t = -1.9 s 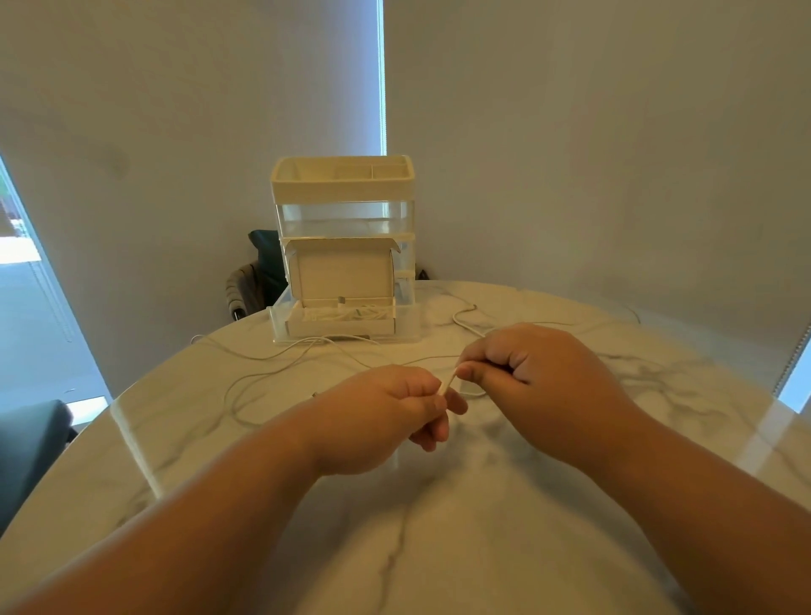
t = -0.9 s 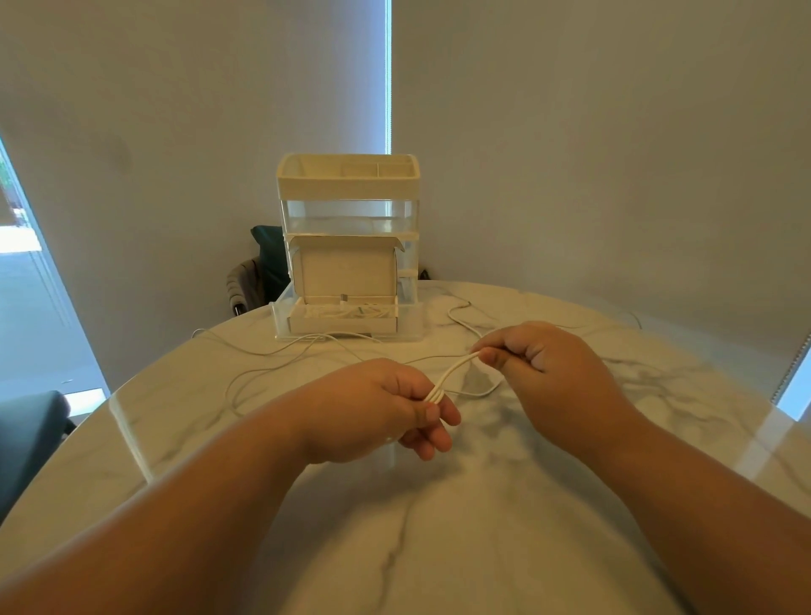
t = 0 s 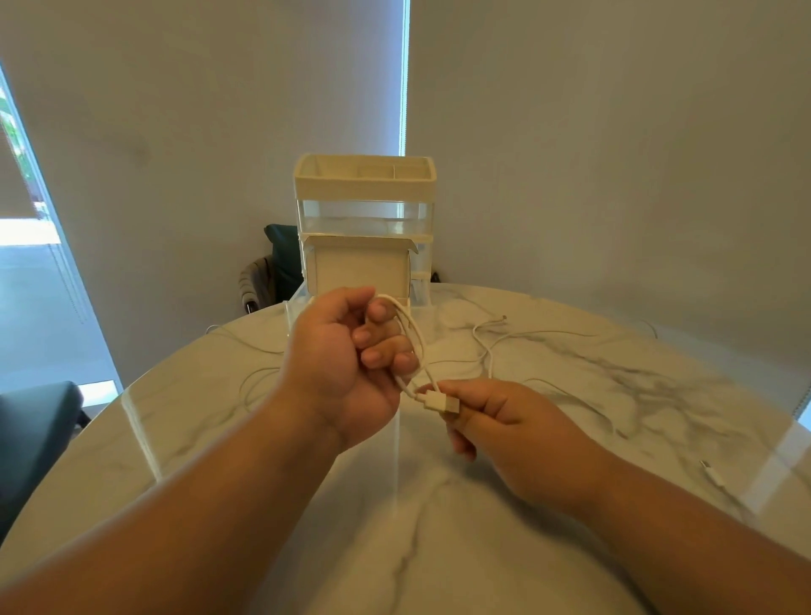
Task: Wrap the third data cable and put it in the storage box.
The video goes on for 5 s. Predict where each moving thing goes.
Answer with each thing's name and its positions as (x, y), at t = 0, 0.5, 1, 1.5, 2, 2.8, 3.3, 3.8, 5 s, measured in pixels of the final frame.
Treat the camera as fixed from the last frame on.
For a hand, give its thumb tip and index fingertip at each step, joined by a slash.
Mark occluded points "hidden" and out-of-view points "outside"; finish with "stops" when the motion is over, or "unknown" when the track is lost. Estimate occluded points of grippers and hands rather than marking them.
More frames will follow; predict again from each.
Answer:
white USB data cable: (416, 340) (378, 347) (381, 351) (438, 357) (458, 391) (469, 390) (473, 411) (471, 388) (400, 354)
left hand: (377, 289)/(379, 316) (352, 293)/(371, 283) (373, 309)/(391, 303) (450, 352)/(461, 386) (465, 400)/(474, 425) (465, 427)/(504, 430) (483, 439)/(520, 428) (489, 378)/(516, 406) (358, 283)/(371, 292)
right hand: (439, 401)/(434, 438) (431, 428)/(410, 421) (432, 417)/(426, 420) (449, 387)/(437, 399) (468, 377)/(459, 398) (483, 362)/(471, 361) (488, 362)/(476, 366) (485, 356)/(470, 376) (425, 418)/(395, 408)

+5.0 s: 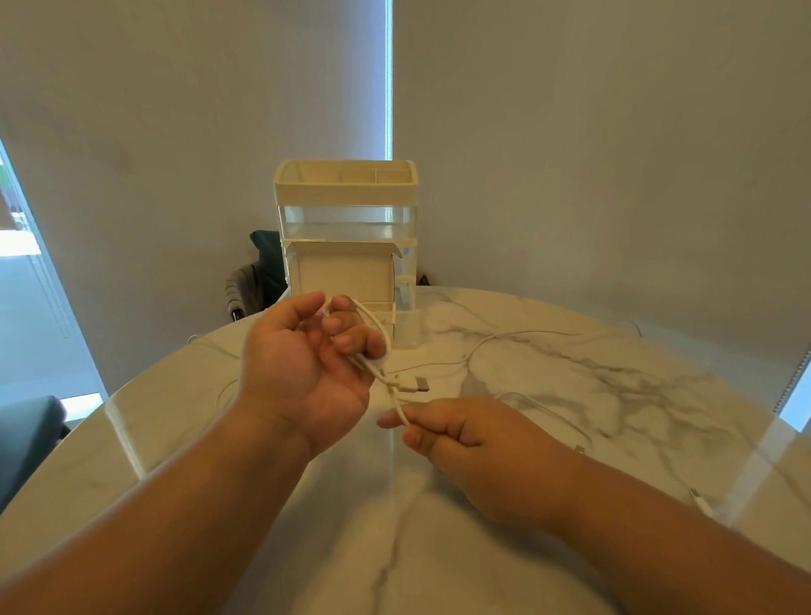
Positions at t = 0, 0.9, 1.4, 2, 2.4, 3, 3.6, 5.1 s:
white USB data cable: (376, 361) (365, 368) (423, 394) (422, 440) (420, 450) (440, 401) (409, 357) (363, 360)
left hand: (332, 290)/(345, 299) (369, 341)/(382, 324) (441, 420)/(435, 425) (438, 410)/(465, 436) (447, 437)/(467, 453) (439, 351)/(436, 403) (384, 299)/(382, 342) (355, 312)/(382, 315)
right hand: (403, 426)/(373, 417) (415, 422)/(420, 432) (430, 412)/(420, 428) (440, 396)/(438, 409) (441, 400)/(432, 407) (465, 366)/(452, 378) (445, 378)/(430, 395) (399, 409)/(406, 438)

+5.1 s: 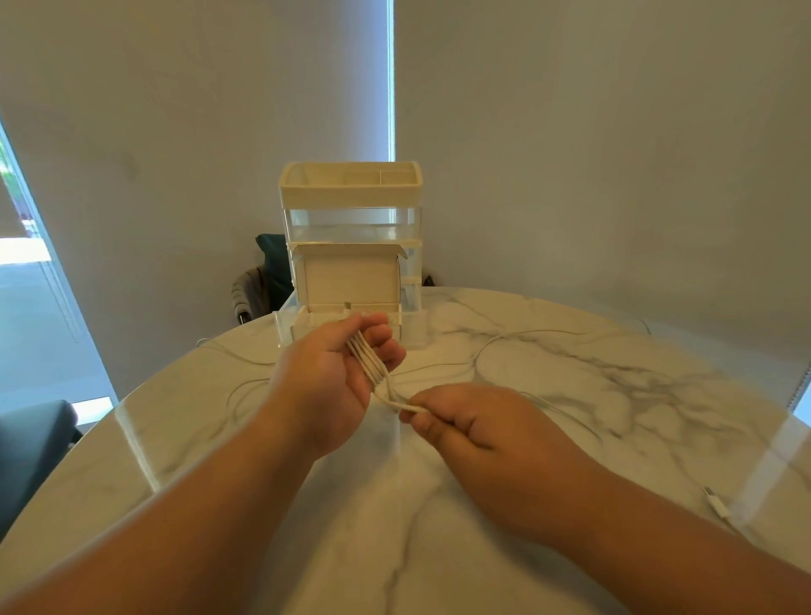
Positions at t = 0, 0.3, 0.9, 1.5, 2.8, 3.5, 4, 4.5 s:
white USB data cable: (371, 361) (420, 397) (441, 397) (440, 398) (448, 371) (447, 360) (438, 366) (393, 417)
left hand: (362, 313)/(389, 317) (427, 346)/(458, 370) (458, 360)/(485, 384) (450, 361)/(490, 381) (466, 375)/(487, 400) (450, 359)/(467, 384) (448, 369)/(457, 393) (430, 380)/(446, 405)
right hand: (408, 410)/(416, 438) (440, 382)/(437, 403) (468, 358)/(467, 381) (471, 353)/(467, 369) (471, 376)/(432, 390) (445, 368)/(420, 393) (437, 380)/(419, 394) (426, 403)/(423, 420)

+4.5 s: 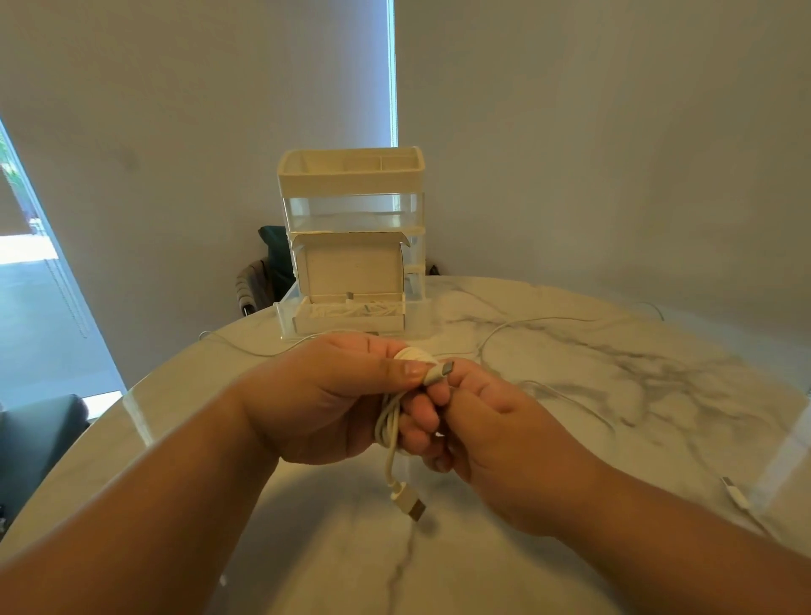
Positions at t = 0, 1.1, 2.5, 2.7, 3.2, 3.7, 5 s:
white USB data cable: (393, 408) (383, 426) (422, 397) (422, 401) (416, 415) (413, 421) (429, 402)
left hand: (432, 370)/(449, 395) (421, 384)/(432, 404) (424, 421)/(436, 422) (422, 425)/(433, 420) (418, 421)/(425, 421) (413, 436)/(415, 419) (421, 362)/(442, 373)
right hand: (428, 393)/(424, 411) (406, 399)/(396, 403) (424, 430)/(414, 422) (424, 433)/(406, 422) (424, 434)/(412, 421) (412, 439)/(407, 430) (443, 408)/(434, 401)

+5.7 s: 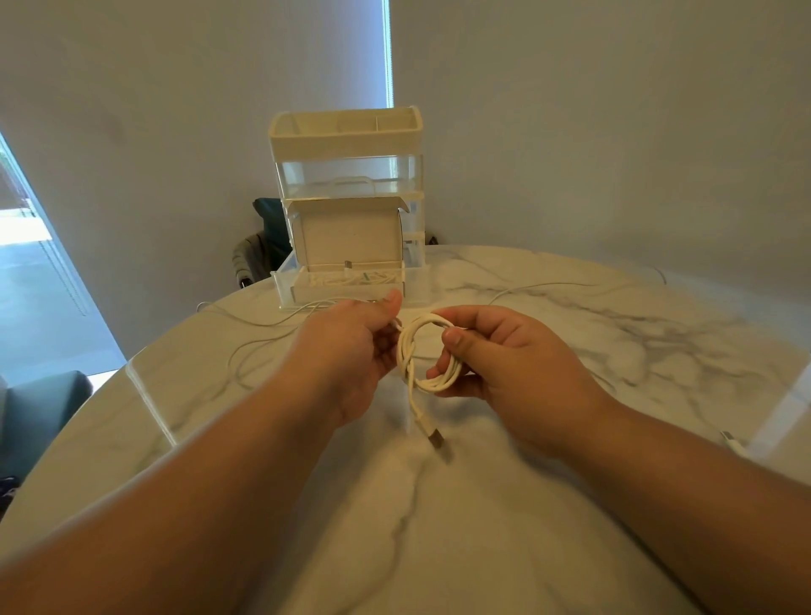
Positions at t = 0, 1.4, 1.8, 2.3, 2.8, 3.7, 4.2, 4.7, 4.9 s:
white USB data cable: (427, 354) (454, 328) (463, 337) (449, 346) (457, 371) (446, 352) (434, 365) (461, 342) (469, 324)
left hand: (398, 295)/(403, 315) (442, 314)/(443, 306) (454, 323)/(457, 318) (442, 335)/(438, 333) (456, 359)/(468, 342) (443, 308)/(435, 334) (441, 316)/(430, 340) (441, 313)/(448, 332) (434, 313)/(441, 317)
right hand: (447, 336)/(426, 325) (461, 328)/(450, 321) (457, 358)/(481, 301) (454, 363)/(477, 296) (461, 373)/(463, 312) (443, 376)/(439, 357) (437, 370)/(432, 353) (487, 309)/(496, 305) (501, 300)/(511, 297)

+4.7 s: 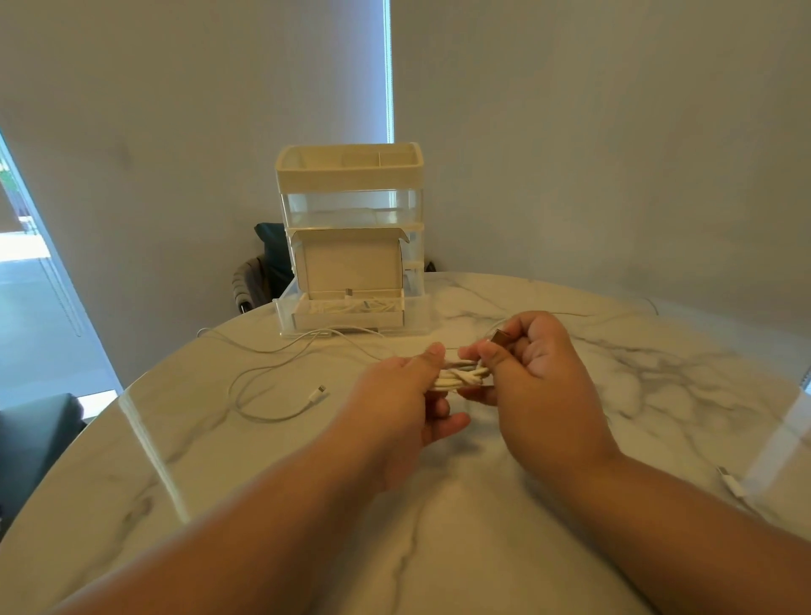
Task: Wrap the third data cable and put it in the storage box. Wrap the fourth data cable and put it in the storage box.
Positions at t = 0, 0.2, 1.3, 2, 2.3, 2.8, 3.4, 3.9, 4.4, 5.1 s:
white USB data cable: (461, 375) (470, 357) (447, 368) (423, 376) (366, 328) (306, 268) (306, 295) (311, 300) (310, 303) (306, 294)
left hand: (442, 346)/(449, 365) (435, 346)/(442, 350) (426, 358)/(420, 362) (417, 352)/(410, 348) (359, 314)/(356, 311) (282, 293)/(279, 296) (275, 297)/(267, 298) (276, 300)/(269, 300) (277, 301)/(270, 300) (285, 306)/(299, 297)
right hand: (487, 344)/(496, 340) (500, 335)/(510, 332) (463, 371)/(463, 354) (434, 392)/(435, 367) (376, 339)/(384, 326) (319, 273)/(332, 270) (321, 297)/(327, 294) (326, 287)/(322, 296) (334, 296)/(334, 302) (337, 273)/(338, 285)

